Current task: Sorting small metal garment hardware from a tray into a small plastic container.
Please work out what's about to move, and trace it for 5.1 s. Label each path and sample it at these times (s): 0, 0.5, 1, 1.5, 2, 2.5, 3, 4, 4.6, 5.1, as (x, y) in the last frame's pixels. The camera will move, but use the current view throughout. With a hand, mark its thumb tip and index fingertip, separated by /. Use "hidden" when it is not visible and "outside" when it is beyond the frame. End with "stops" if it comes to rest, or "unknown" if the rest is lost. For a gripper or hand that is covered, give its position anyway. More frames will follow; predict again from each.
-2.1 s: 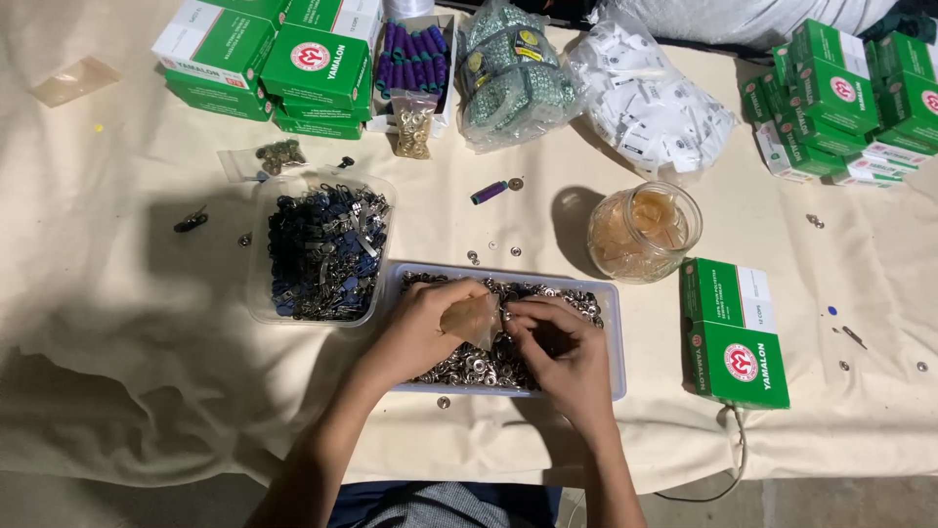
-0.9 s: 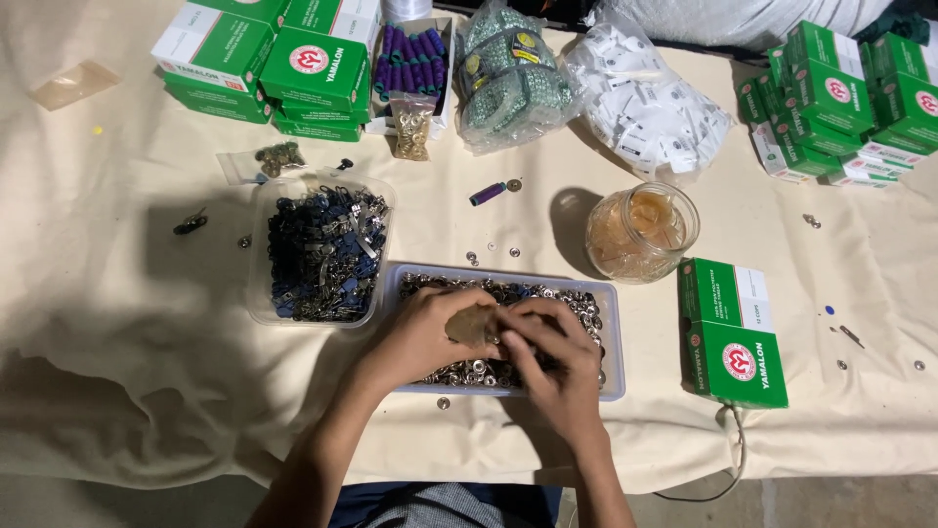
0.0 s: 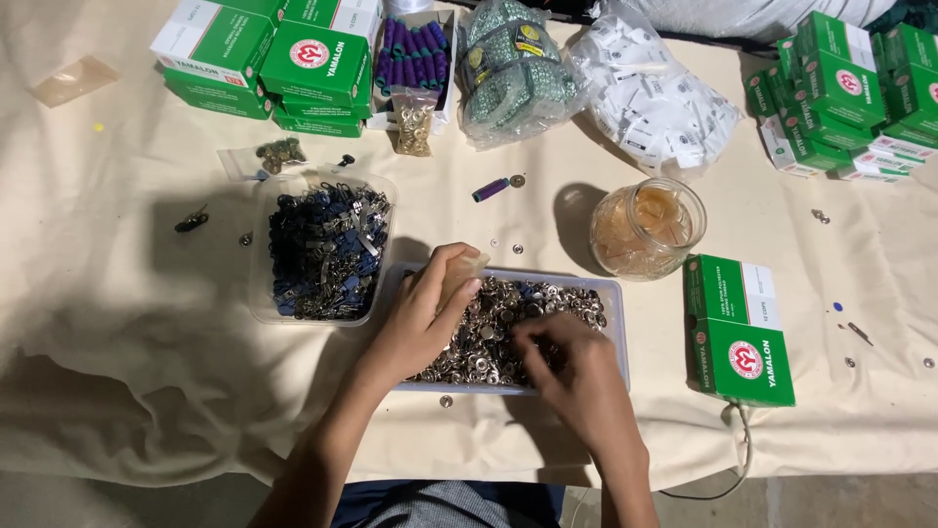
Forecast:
small translucent brownish plastic bag: (462, 274) (464, 279) (471, 287) (473, 300) (484, 318) (476, 285) (475, 291) (483, 314) stops
left hand: (472, 285)/(472, 257) (480, 296)/(477, 245) (489, 305)/(487, 255) (496, 321)/(497, 263) (502, 349)/(513, 293) (485, 292)/(496, 253) (491, 306)/(495, 259) (504, 340)/(507, 288) (504, 339)/(507, 291) (496, 332)/(507, 288)
right hand: (520, 346)/(515, 335) (495, 375)/(490, 358) (459, 387)/(462, 357) (519, 327)/(521, 302) (527, 313)/(542, 300) (540, 308)/(535, 295) (510, 342)/(510, 329) (518, 354)/(512, 341) (510, 363)/(506, 354) (515, 319)/(510, 307)

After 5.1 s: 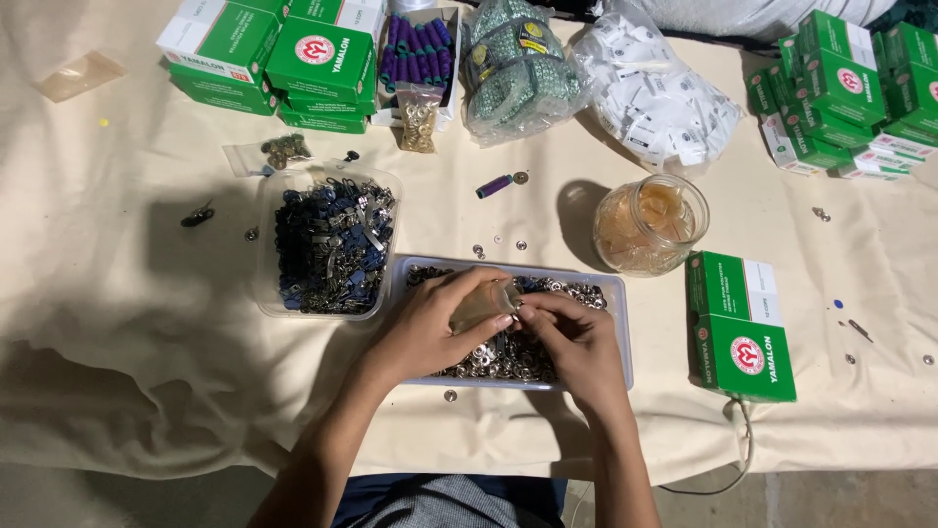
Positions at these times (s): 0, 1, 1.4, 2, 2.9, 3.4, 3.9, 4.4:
left hand: (502, 324)/(513, 280) (505, 344)/(516, 288) (504, 342)/(516, 287) (506, 343)/(515, 289) (503, 336)/(512, 282) (498, 297)/(505, 264) (504, 319)/(478, 275) (512, 318)/(493, 275)
right hand: (520, 312)/(515, 300) (528, 309)/(527, 299) (532, 311)/(531, 301) (533, 308)/(532, 297) (547, 307)/(547, 291) (552, 305)/(546, 291) (526, 314)/(529, 299) (523, 316)/(525, 302)

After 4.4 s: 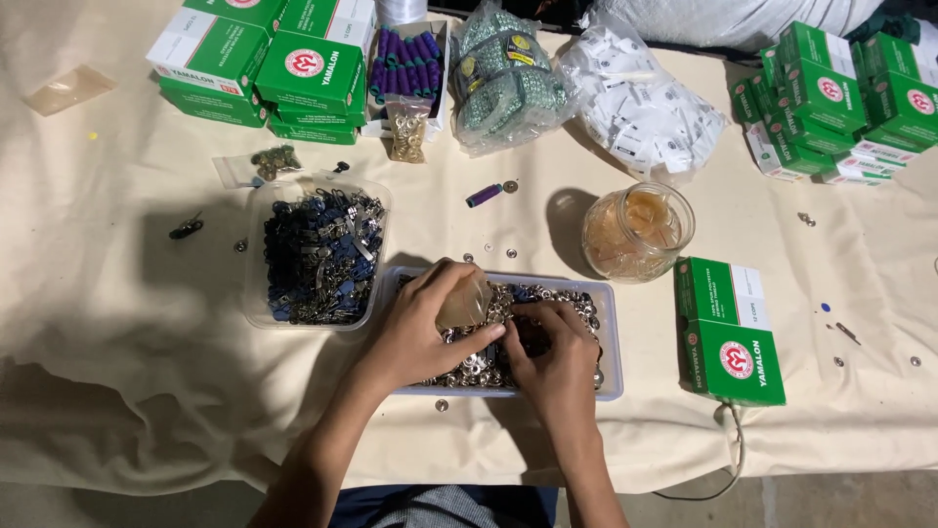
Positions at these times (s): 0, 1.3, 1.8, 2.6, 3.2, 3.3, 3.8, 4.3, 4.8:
small translucent brownish plastic bag: (463, 301) (467, 309) (472, 321) (469, 304) (458, 285) (459, 284) (462, 283) (462, 282) (465, 292)
silver metal snap button: hidden (598, 308) (538, 313) hidden hidden hidden hidden hidden hidden
left hand: (500, 327)/(480, 283) (496, 337)/(486, 291) (498, 344)/(493, 306) (491, 320)/(489, 290) (478, 299)/(470, 252) (476, 298)/(472, 253) (474, 287)/(470, 266) (477, 286)/(474, 262) (478, 304)/(479, 270)
right hand: (511, 324)/(513, 310) (595, 328)/(591, 312) (570, 291)/(532, 269) (546, 301)/(520, 298) (546, 324)/(540, 306) (546, 323)/(546, 297) (510, 324)/(508, 311) (490, 321)/(487, 298) (494, 318)/(490, 301)

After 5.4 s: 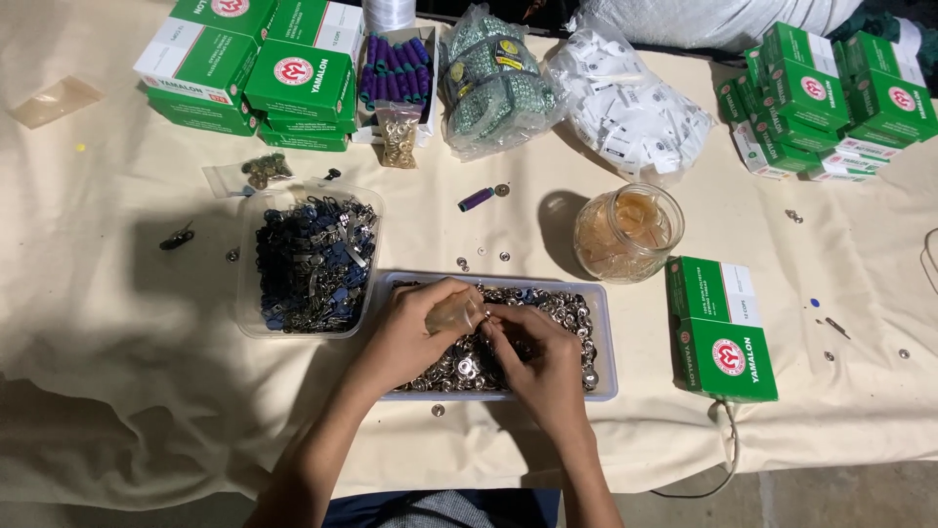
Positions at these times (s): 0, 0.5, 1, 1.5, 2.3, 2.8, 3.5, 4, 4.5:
small translucent brownish plastic bag: (454, 312) (455, 319) (456, 321) (455, 315) (462, 314) (438, 285) (456, 296) (454, 299) (454, 306)
left hand: (476, 323)/(483, 302) (484, 326)/(479, 317) (480, 331)/(481, 308) (484, 327)/(480, 299) (488, 329)/(482, 298) (461, 303)/(450, 251) (477, 299)/(472, 278) (472, 299)/(480, 277) (476, 309)/(471, 278)
right hand: (490, 329)/(485, 312) (486, 333)/(486, 316) (483, 342)/(481, 318) (498, 328)/(495, 310) (505, 329)/(502, 312) (479, 334)/(476, 325) (475, 336)/(478, 315) (472, 332)/(479, 320) (499, 315)/(504, 320)

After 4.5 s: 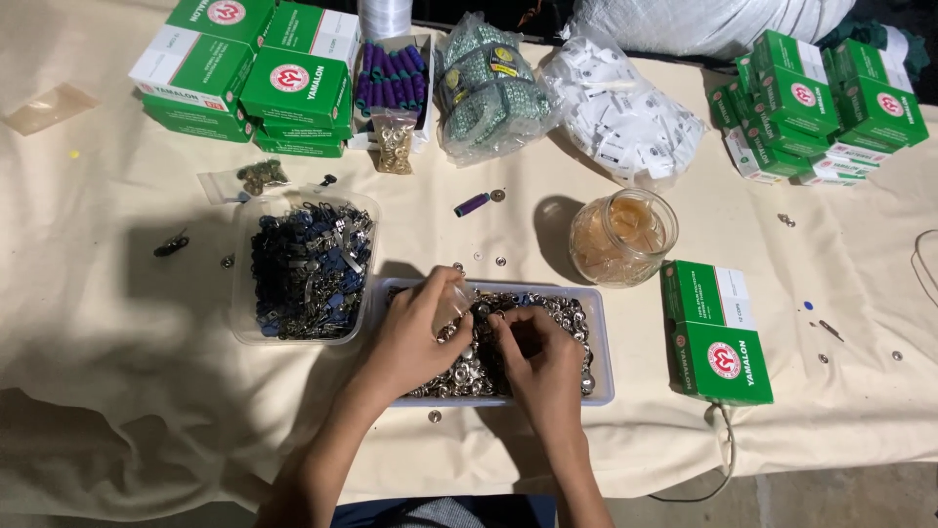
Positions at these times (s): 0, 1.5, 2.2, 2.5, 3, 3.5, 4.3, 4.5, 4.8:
small translucent brownish plastic bag: (451, 309) (453, 321) (451, 325) (448, 326) (453, 330) (460, 337) (452, 300) (452, 307) (460, 324)
left hand: (473, 313)/(468, 281) (477, 327)/(476, 320) (485, 333)/(477, 326) (484, 332)/(472, 329) (494, 351)/(481, 320) (481, 364)/(473, 330) (476, 307)/(466, 284) (487, 318)/(472, 297) (484, 337)/(477, 311)
right hand: (496, 319)/(502, 324) (490, 328)/(486, 322) (501, 324)/(495, 296) (496, 335)/(488, 315) (509, 330)/(507, 314) (483, 350)/(478, 335) (512, 335)/(502, 306) (548, 336)/(526, 318) (513, 342)/(498, 317)

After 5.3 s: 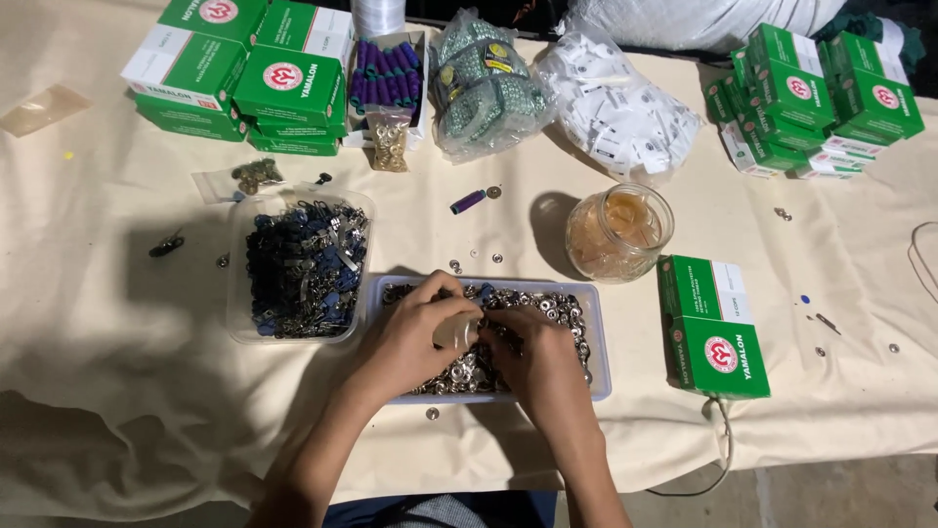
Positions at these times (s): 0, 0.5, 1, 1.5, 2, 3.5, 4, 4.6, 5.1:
small translucent brownish plastic bag: (456, 330) (459, 334) (460, 345) (455, 333) (457, 337) (454, 324) (446, 298) (443, 302) (455, 333)
left hand: (474, 338)/(480, 312) (452, 348)/(474, 322) (456, 358)/(479, 333) (455, 351)/(466, 326) (448, 347)/(469, 328) (462, 351)/(473, 302) (472, 314)/(450, 305) (461, 309)/(457, 279) (481, 345)/(480, 324)
right hand: (486, 337)/(481, 315) (520, 317)/(515, 300) (524, 329)/(516, 317) (511, 336)/(492, 328) (493, 340)/(485, 333) (473, 334)/(464, 310) (505, 324)/(504, 318) (459, 374)/(452, 359) (490, 341)/(485, 326)

